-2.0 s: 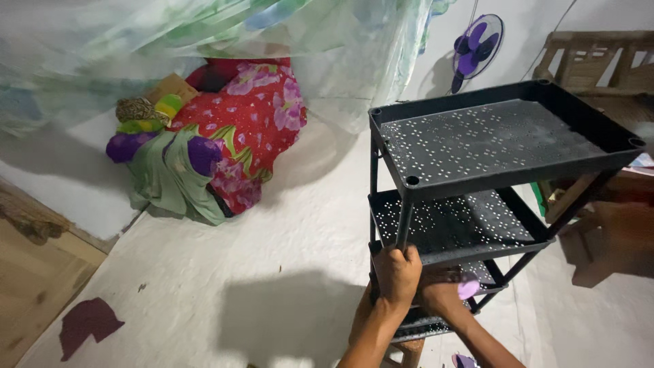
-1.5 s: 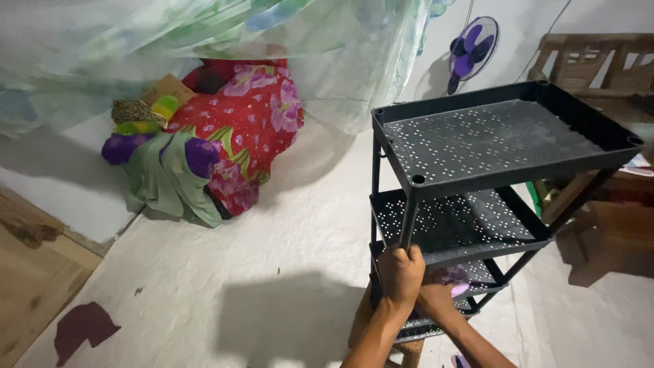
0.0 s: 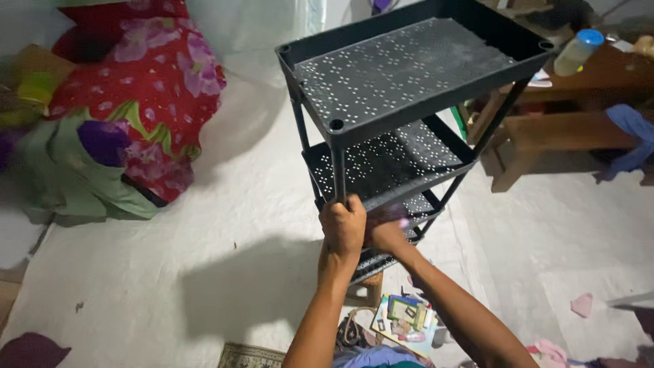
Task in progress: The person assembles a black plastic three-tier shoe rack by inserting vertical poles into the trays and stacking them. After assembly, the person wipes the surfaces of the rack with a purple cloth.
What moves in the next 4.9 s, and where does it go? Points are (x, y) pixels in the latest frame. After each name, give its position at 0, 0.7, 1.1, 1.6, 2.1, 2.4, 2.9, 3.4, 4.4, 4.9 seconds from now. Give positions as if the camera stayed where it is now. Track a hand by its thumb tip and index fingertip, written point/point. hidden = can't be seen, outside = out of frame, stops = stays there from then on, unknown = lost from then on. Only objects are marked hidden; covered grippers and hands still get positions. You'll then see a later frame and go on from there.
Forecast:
purple cloth: (392, 218) (407, 210) (394, 214) (402, 210) (378, 222) (380, 219) (392, 216) (394, 217) (376, 224) (372, 233)
right hand: (370, 233)/(369, 226) (376, 237)/(375, 226) (379, 239)/(377, 232) (378, 227)/(377, 217) (375, 228)/(372, 222) (374, 230)/(369, 220) (368, 237)/(370, 229) (366, 239)/(364, 234) (387, 228)/(390, 221) (388, 229)/(393, 227)

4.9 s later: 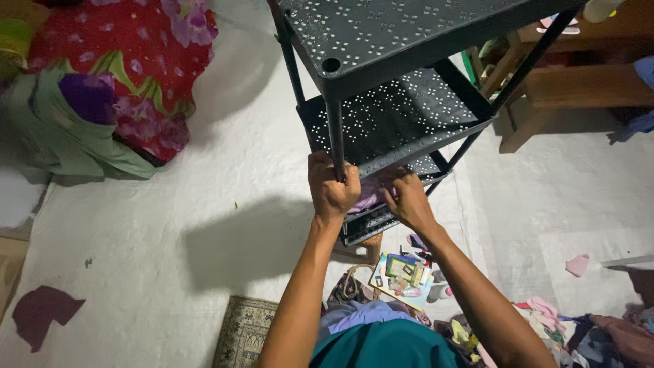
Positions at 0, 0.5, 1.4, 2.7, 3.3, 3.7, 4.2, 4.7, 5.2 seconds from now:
purple cloth: (368, 196) (376, 187) (399, 160) (477, 135) (384, 176) (396, 172) (474, 138) (402, 185) (482, 118)
left hand: (348, 165)/(347, 185) (350, 168)/(349, 180) (346, 168)/(345, 168) (351, 173)/(346, 169) (344, 172)/(344, 175) (346, 174)/(342, 184) (348, 175)/(346, 175) (342, 171)/(339, 164) (344, 169)/(342, 158)
right hand: (385, 193)/(391, 190) (363, 184)/(365, 173) (380, 195)/(374, 168) (452, 156)/(460, 120) (358, 208)/(353, 174) (377, 203)/(373, 164) (446, 160)/(457, 127) (400, 196)/(405, 164) (489, 106)/(506, 89)

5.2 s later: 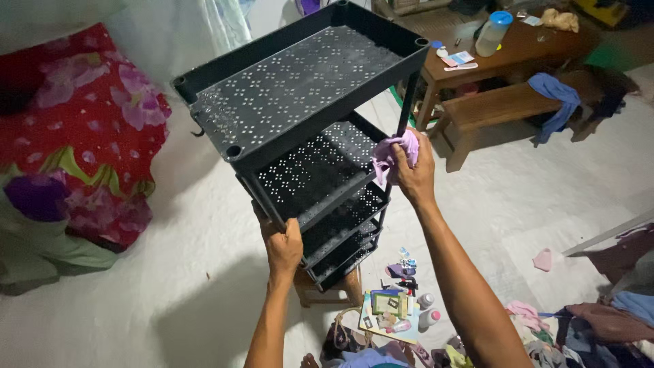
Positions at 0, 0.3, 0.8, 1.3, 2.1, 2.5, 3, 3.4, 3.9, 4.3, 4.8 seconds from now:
black plastic tiered rack: (315, 170) (324, 166) (327, 164) (328, 163) (323, 164) (327, 158) (322, 160) (322, 156) (323, 155) (324, 158) (330, 162)
purple cloth: (394, 153) (407, 168) (418, 196) (332, 252) (333, 245) (368, 209) (332, 248) (326, 243) (355, 218) (347, 228) (431, 183)
left hand: (288, 218)/(286, 209) (293, 217)/(293, 212) (297, 214)/(285, 190) (296, 216)/(289, 201) (295, 214)/(288, 204) (298, 213)/(292, 208) (295, 212)/(289, 205) (285, 210)/(282, 220) (289, 211)/(286, 195) (290, 211)/(284, 204) (282, 208)/(276, 207)
right hand: (396, 144)/(407, 128) (405, 173)/(398, 170) (405, 200)/(409, 191) (320, 271)/(322, 247) (319, 254)/(325, 242) (364, 218)/(370, 206) (319, 263)/(322, 243) (313, 261)/(314, 243) (352, 227)/(355, 211) (344, 229)/(337, 230) (430, 182)/(436, 168)

